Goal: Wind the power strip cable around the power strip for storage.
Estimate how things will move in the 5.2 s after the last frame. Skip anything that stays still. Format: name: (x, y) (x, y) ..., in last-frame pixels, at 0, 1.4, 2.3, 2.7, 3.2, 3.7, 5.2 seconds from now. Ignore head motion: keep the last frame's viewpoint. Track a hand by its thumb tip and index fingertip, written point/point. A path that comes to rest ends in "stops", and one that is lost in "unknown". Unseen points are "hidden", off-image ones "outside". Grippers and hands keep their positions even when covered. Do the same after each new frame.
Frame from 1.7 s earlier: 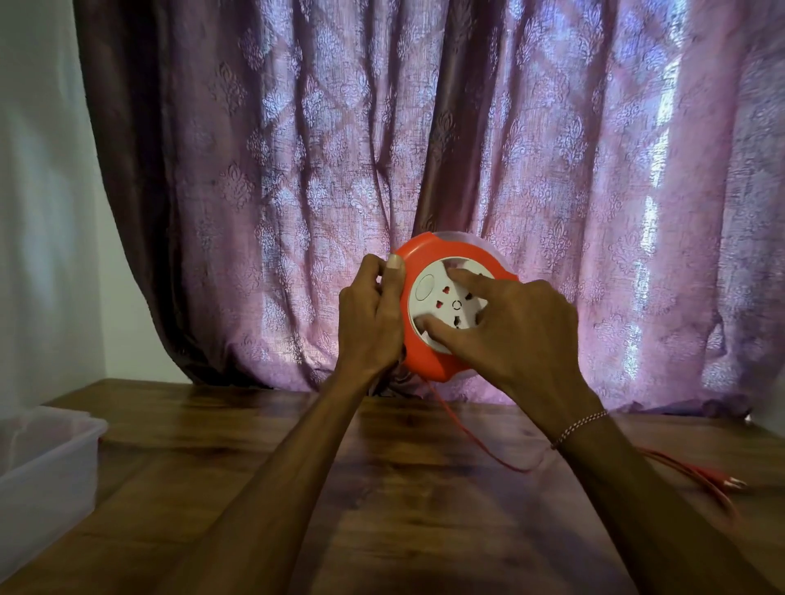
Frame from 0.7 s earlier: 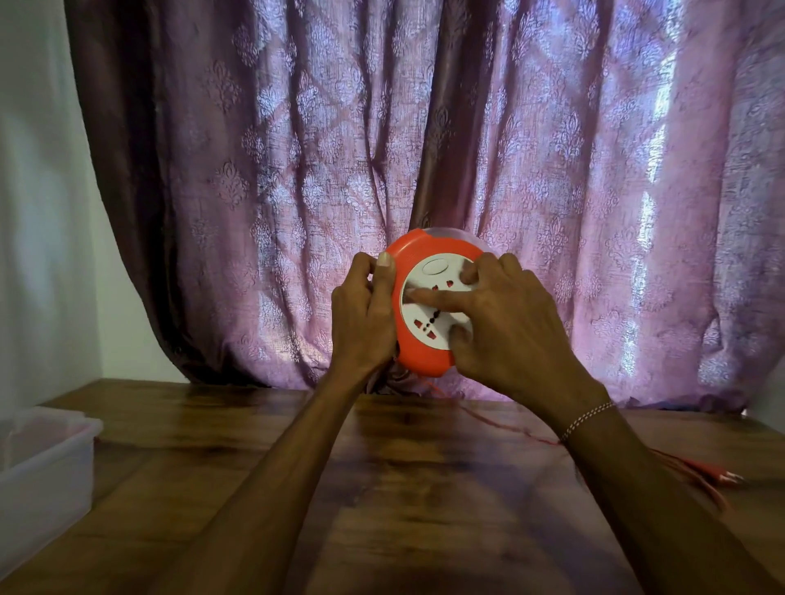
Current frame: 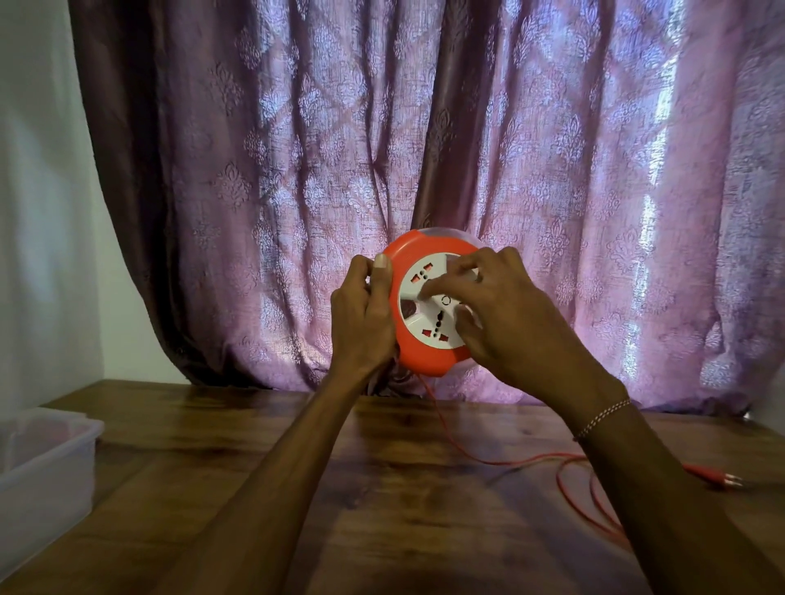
left hand: (381, 253)/(381, 289) (390, 254)/(391, 291) (390, 253)/(389, 289) (383, 252)/(383, 289) (388, 254)/(387, 289) (399, 259)/(396, 286) (378, 251)/(381, 286)
right hand: (460, 314)/(429, 289) (460, 334)/(415, 310) (426, 291)/(467, 271) (458, 331)/(416, 294) (435, 331)/(428, 272) (420, 313)/(447, 275) (447, 301)/(440, 281)

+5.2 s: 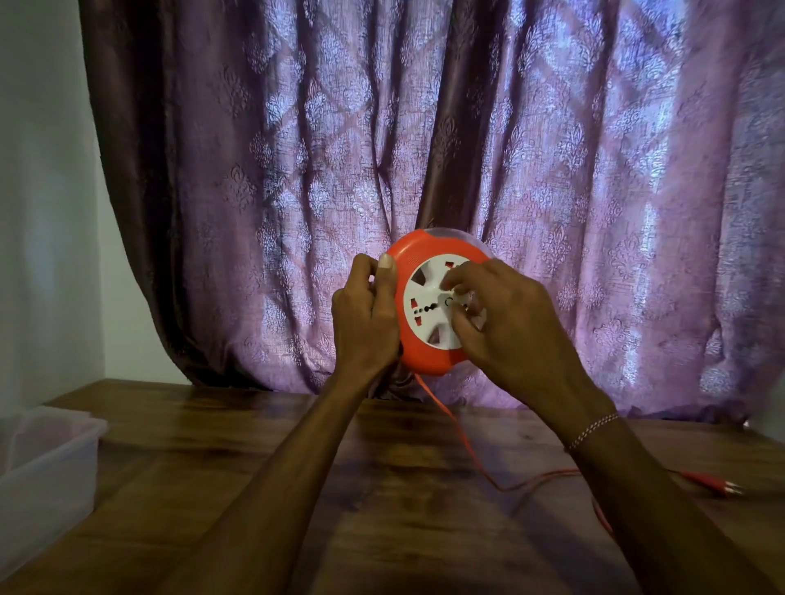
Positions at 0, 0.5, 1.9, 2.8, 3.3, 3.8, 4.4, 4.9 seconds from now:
right hand: (452, 306)/(445, 286) (458, 332)/(439, 345) (439, 298)/(465, 277) (432, 328)/(440, 268) (431, 301)/(461, 272) (462, 334)/(417, 297) (423, 303)/(460, 262) (461, 336)/(418, 307)

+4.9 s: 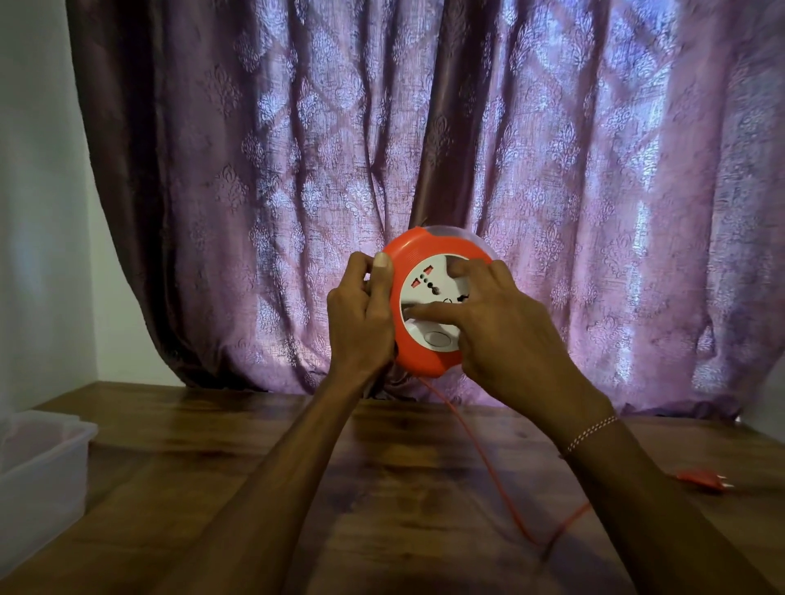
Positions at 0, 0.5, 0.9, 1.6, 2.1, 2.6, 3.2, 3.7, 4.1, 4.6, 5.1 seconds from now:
right hand: (454, 335)/(410, 306) (423, 318)/(442, 260) (427, 302)/(450, 269) (461, 320)/(412, 301) (421, 301)/(454, 267) (462, 337)/(415, 308) (425, 296)/(457, 260) (461, 337)/(417, 304) (448, 328)/(415, 289) (452, 295)/(451, 283) (458, 327)/(414, 300)

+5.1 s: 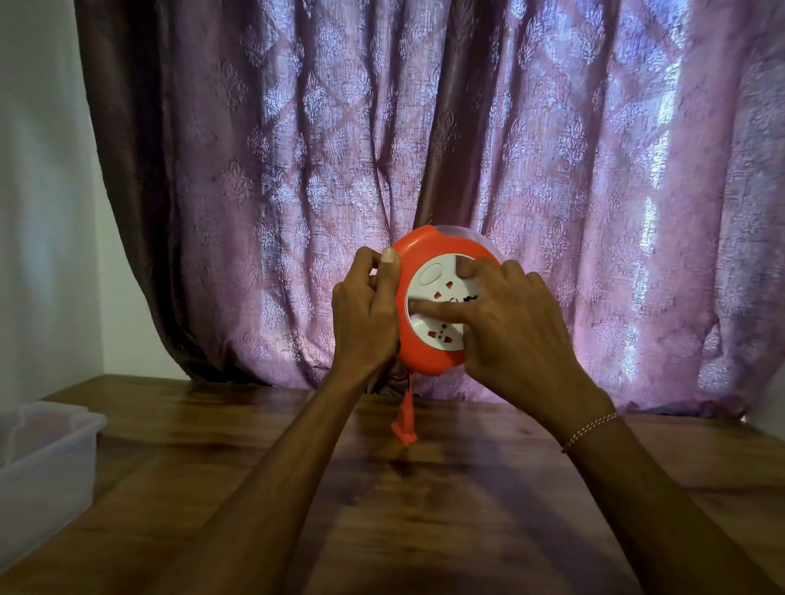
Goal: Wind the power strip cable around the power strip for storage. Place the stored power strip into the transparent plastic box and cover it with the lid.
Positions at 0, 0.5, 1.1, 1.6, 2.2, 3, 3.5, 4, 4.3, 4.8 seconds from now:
round orange power strip reel: (451, 299) (465, 312) (456, 305) (444, 310) (207, 362) (95, 415) (319, 364) (440, 358) (438, 425) (422, 482)
transparent plastic box: (41, 481) (41, 481) (41, 481) (41, 481) (41, 481) outside (306, 496) (450, 501) stops
left hand: (389, 249)/(392, 282) (408, 255)/(405, 288) (385, 251)/(389, 285) (366, 260)/(378, 298) (40, 373)/(42, 398) (56, 500)/(0, 520) (302, 494)/(253, 467) (442, 510)/(382, 494) (398, 526)/(355, 393) (400, 517)/(363, 412)
right hand: (464, 323)/(420, 296) (428, 316)/(471, 275) (476, 276)/(512, 265) (448, 296)/(452, 297) (227, 326)/(242, 338) (118, 372)/(147, 392) (331, 330)/(338, 346) (436, 324)/(434, 328) (427, 406)/(428, 399) (430, 464)/(428, 469)

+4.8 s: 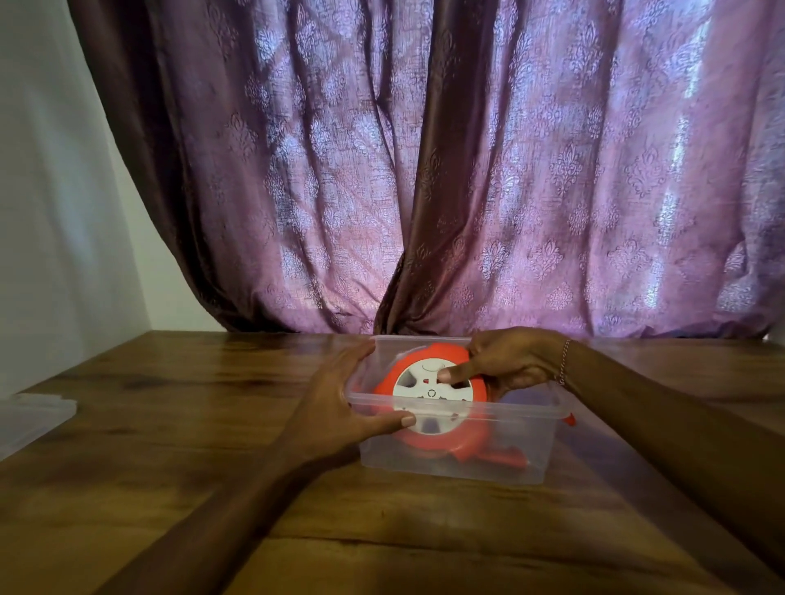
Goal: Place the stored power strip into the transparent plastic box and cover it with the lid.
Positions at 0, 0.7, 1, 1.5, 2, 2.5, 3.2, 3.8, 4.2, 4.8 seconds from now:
transparent plastic lid: (28, 422) (28, 422) (28, 422) outside outside (35, 343) (361, 311) (453, 357) (449, 367) (452, 366)
left hand: (412, 423)/(376, 341) (299, 383)/(271, 330) (103, 408)/(46, 378) outside outside outside (300, 279)/(314, 296) (363, 341)/(377, 330) (366, 357)/(382, 351) (370, 348)/(378, 340)
right hand: (440, 383)/(440, 389) (281, 347)/(313, 316) (122, 387)/(158, 364) outside/(17, 390) (36, 404)/(68, 370) (254, 264)/(202, 292) (437, 276)/(426, 285) (528, 326)/(529, 335) (529, 342)/(532, 328) (532, 341)/(522, 329)

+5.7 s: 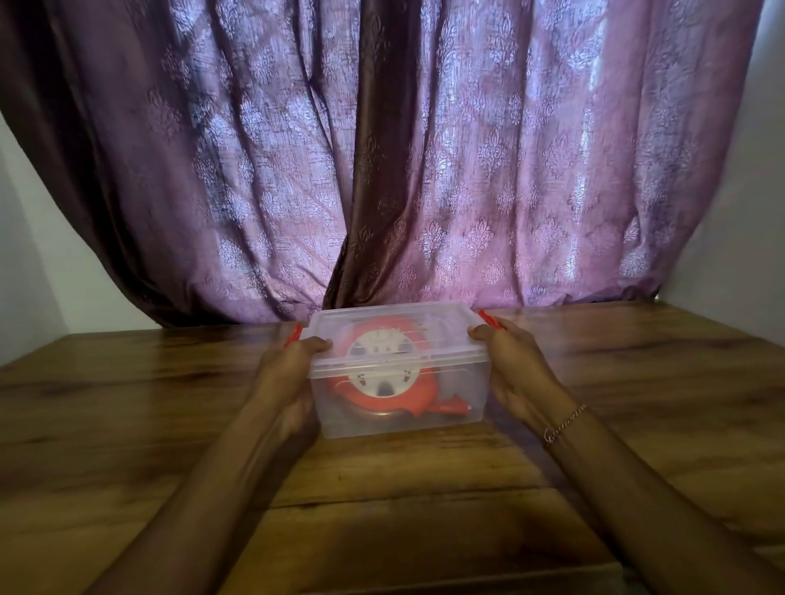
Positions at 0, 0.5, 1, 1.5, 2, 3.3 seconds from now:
round orange power strip reel: (383, 364) (383, 364) (383, 364) (202, 375) outside outside
transparent plastic box: (399, 383) (402, 383) (395, 382) (218, 392) outside outside
transparent plastic lid: (395, 335) (397, 334) (389, 335) (204, 341) outside outside
left hand: (336, 349)/(339, 342) (333, 350)/(336, 337) (327, 346)/(326, 328) (189, 382)/(149, 348) outside outside
right hand: (468, 336)/(464, 317) (477, 331)/(477, 308) (473, 323)/(474, 322) (248, 352)/(275, 318) (11, 375)/(55, 335) outside

